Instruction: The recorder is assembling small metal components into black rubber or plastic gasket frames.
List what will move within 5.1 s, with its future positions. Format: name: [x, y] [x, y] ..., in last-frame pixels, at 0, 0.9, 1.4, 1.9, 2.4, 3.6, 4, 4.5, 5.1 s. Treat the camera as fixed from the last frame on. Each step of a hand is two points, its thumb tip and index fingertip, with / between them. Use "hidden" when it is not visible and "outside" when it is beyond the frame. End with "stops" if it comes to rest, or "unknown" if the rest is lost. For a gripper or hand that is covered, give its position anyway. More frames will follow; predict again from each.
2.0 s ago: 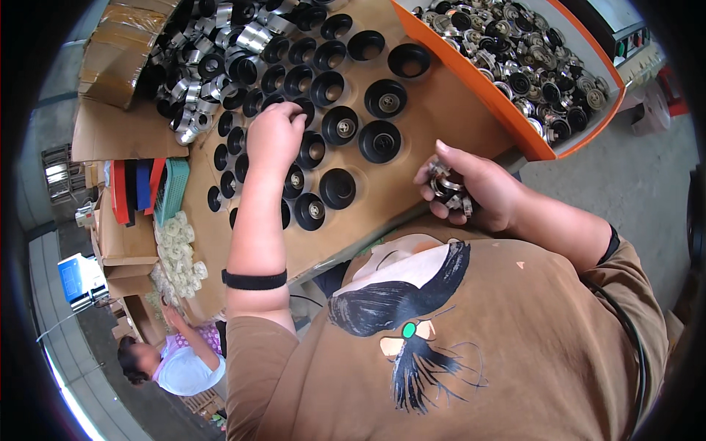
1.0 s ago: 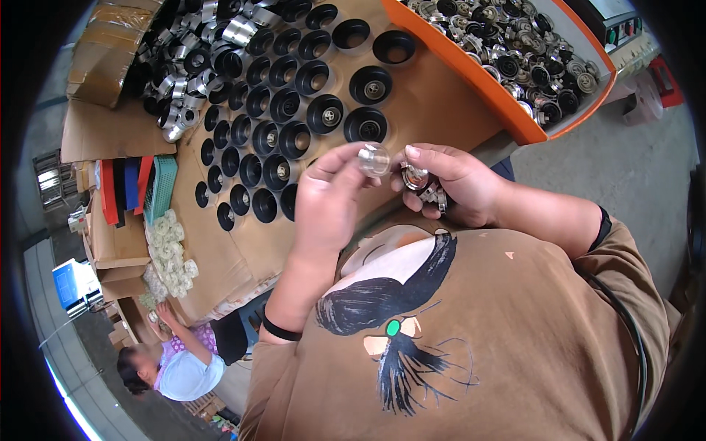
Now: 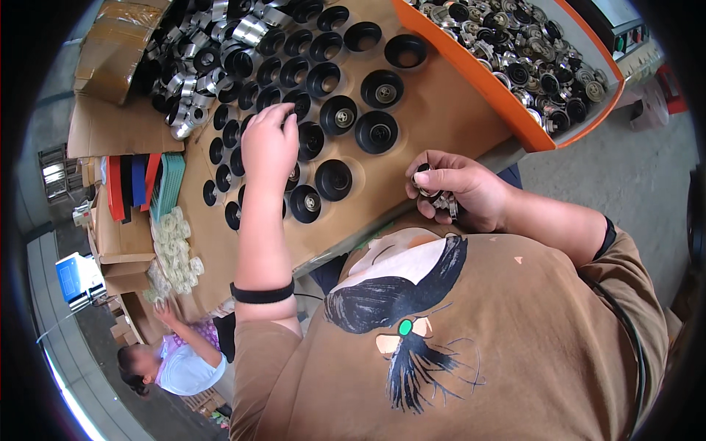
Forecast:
handful of metal inserts: [438, 193] [432, 195] [457, 168] [451, 165] [446, 191] [444, 150] [442, 149] hidden hidden
round silver metal insert: hidden [391, 162] [328, 92] [326, 83] stops
round silver metal insert: hidden hidden hidden [435, 149] [418, 146] hidden [408, 59] stops
black-backed metal insert: hidden hidden hidden hidden hidden [445, 158] [446, 158] [392, 95] [358, 39]
left hand: [293, 116]/[292, 107] [376, 157]/[376, 154] [317, 89]/[320, 88] [326, 82]/[318, 79] [404, 157]/[409, 143] [421, 71]/[418, 67] [438, 170]/[446, 157] [372, 94]/[392, 94] [359, 42]/[352, 38]
right hand: [420, 176]/[415, 176] [415, 180]/[398, 176] [442, 154]/[432, 145] [440, 152]/[418, 136] [422, 144]/[406, 165] [453, 108]/[420, 126] [457, 105]/[416, 125] [452, 118]/[413, 125] [443, 146]/[413, 134]

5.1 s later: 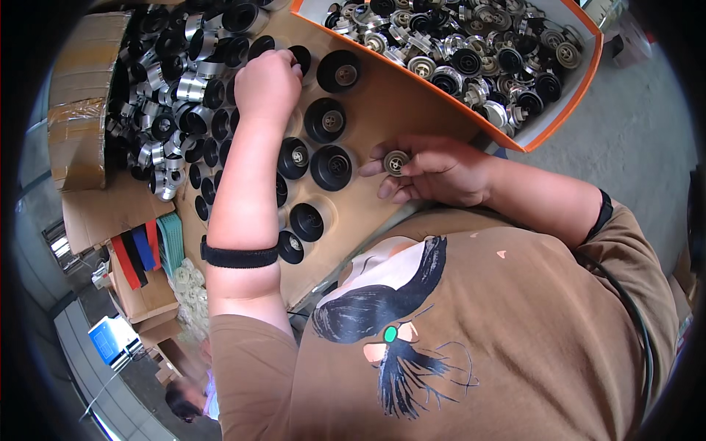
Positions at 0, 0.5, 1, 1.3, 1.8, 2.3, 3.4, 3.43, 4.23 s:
handful of metal inserts: hidden hidden hidden hidden hidden hidden outside outside [322, 262]
round silver metal insert: [396, 163] [389, 163] [305, 163] [261, 88] [262, 86] [272, 84] stops
left hand: [296, 67]/[289, 63] [373, 171]/[378, 162] [286, 162]/[302, 154] [252, 90]/[252, 85] [267, 83]/[257, 79] [265, 231]/[255, 221] [268, 278]/[259, 271] [268, 277]/[259, 271] [315, 254]/[290, 229]
right hand: [402, 166]/[372, 156] [412, 176]/[359, 160] [511, 65]/[440, 22] [506, 99]/[441, 44] [501, 114]/[438, 64] [502, 102]/[432, 66] outside outside [305, 254]/[286, 236]

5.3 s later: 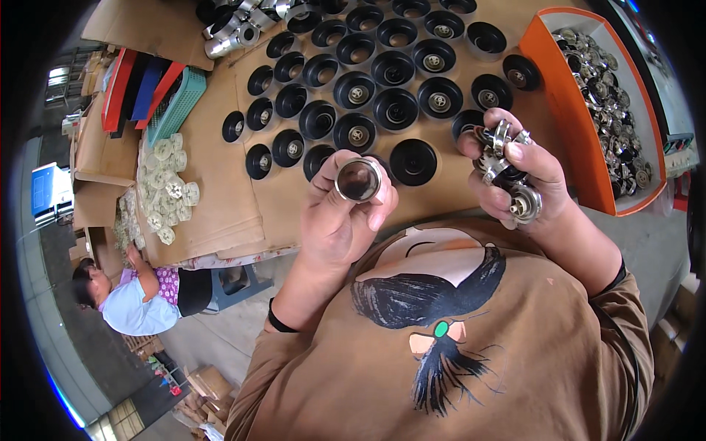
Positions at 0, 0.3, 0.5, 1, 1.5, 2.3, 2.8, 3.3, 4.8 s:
handful of metal inserts: [506, 172] [485, 169] [477, 163] [472, 161] [468, 171] [464, 209] [467, 214] [468, 195] [473, 202]
black-backed metal insert: [359, 181] [358, 170] [301, 122] [258, 95] [258, 78] [262, 82] stops
black-backed metal insert: hidden hidden hidden hidden hidden [437, 175] [440, 179] [315, 84] [326, 75]
left hand: [342, 180]/[362, 176] [333, 163]/[344, 156] [298, 130]/[297, 126] [256, 93]/[253, 94] [265, 78]/[259, 74] [426, 176]/[430, 165] [428, 185]/[419, 182] [298, 87]/[308, 83] [420, 170]/[444, 166]
right hand: [517, 146]/[485, 114] [487, 147]/[465, 124] [477, 142]/[458, 122] [470, 142]/[453, 125] [461, 152]/[441, 136] [445, 178]/[431, 181] [444, 188]/[425, 189] [458, 149]/[425, 165] [460, 187]/[430, 177]

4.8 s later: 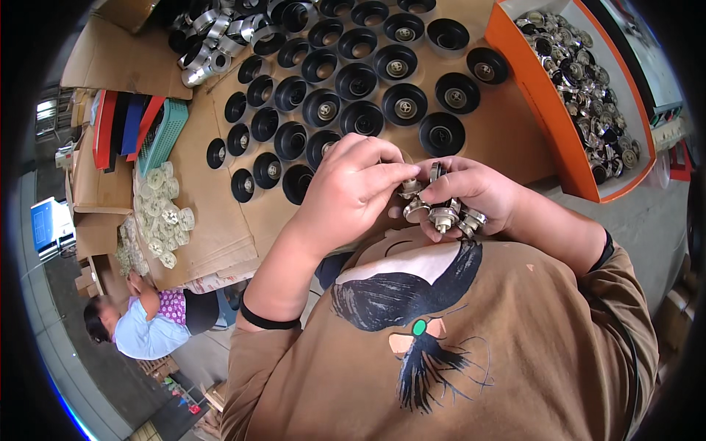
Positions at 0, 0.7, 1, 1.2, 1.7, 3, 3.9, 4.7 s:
handful of metal inserts: [442, 206] [456, 184] [459, 177] [465, 172] [462, 176] [471, 158] [476, 162] [466, 186]
round silver metal insert: [410, 185] [354, 144] [349, 78] [336, 62] [319, 73] hidden [327, 72] [327, 72]
black-backed metal insert: hidden hidden hidden hidden hidden [369, 83] [364, 48] [364, 48]
left hand: [388, 180]/[411, 173] [353, 136]/[365, 131] [342, 71]/[340, 68] [335, 58]/[326, 58] [323, 71]/[315, 70] [354, 81]/[360, 81] [422, 145]/[451, 123] [437, 193]/[443, 181]
right hand: [427, 193]/[399, 186] [440, 156]/[414, 164] [449, 148]/[421, 157] [457, 143]/[429, 150] [450, 146]/[429, 155] [468, 118]/[439, 125] [475, 134]/[436, 124] [454, 150]/[426, 148]

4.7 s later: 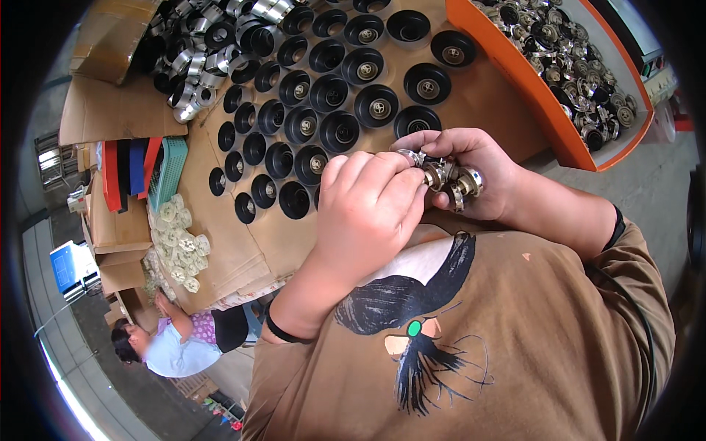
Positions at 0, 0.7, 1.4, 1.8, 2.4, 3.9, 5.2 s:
handful of metal inserts: [447, 178] [438, 164] [432, 159] [429, 165] [420, 184] [440, 179] [450, 182]
round silver metal insert: [425, 176] [254, 129] [259, 104] hidden hidden [258, 106] [258, 106]
round silver metal insert: hidden hidden [399, 152] [393, 162] hidden [239, 99] [237, 100]
left hand: [416, 190]/[418, 178] [245, 134]/[247, 132] [261, 103]/[259, 99] [335, 142]/[338, 122] [380, 183]/[384, 171] [233, 101]/[230, 100] [400, 177]/[401, 168]
right hand: [428, 144]/[400, 147] [435, 137]/[406, 136] [428, 132]/[399, 134] [425, 144]/[386, 141] [400, 173]/[380, 169] [422, 165]/[401, 162] [423, 159]/[381, 147]

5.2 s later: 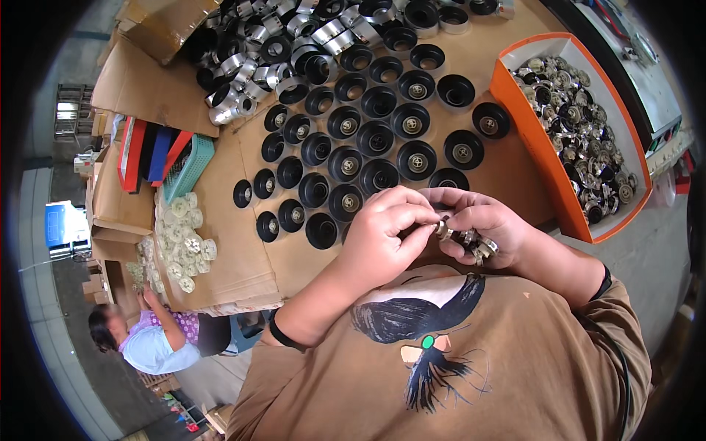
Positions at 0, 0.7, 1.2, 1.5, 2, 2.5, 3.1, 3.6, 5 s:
handful of metal inserts: [472, 241] [478, 200] [471, 214] [468, 224] [468, 230] [464, 211] [472, 201] [469, 212] [479, 212]
round silver metal insert: [442, 229] [320, 99] [320, 98] [334, 106] [334, 106] [334, 106] hidden hidden hidden
round silver metal insert: hidden hidden [462, 203] [458, 211] [453, 209] [406, 182] [348, 85] hidden hidden
round silver metal insert: hidden hidden hidden hidden hidden [454, 194] [460, 181] [452, 198] [383, 72]
left hand: [431, 230]/[433, 222] [323, 101]/[319, 100] [326, 94]/[322, 89] [438, 223]/[455, 217] [438, 218]/[447, 207] [391, 176]/[403, 178] [340, 81]/[336, 80] [382, 103]/[384, 94] [383, 69]/[379, 66]
right hand: [455, 219]/[418, 200] [487, 171]/[457, 167] [487, 187]/[437, 171] [479, 175]/[440, 176] [467, 191]/[448, 193] [465, 185]/[442, 179] [470, 169]/[462, 178] [461, 194]/[444, 185] [472, 206]/[454, 189]

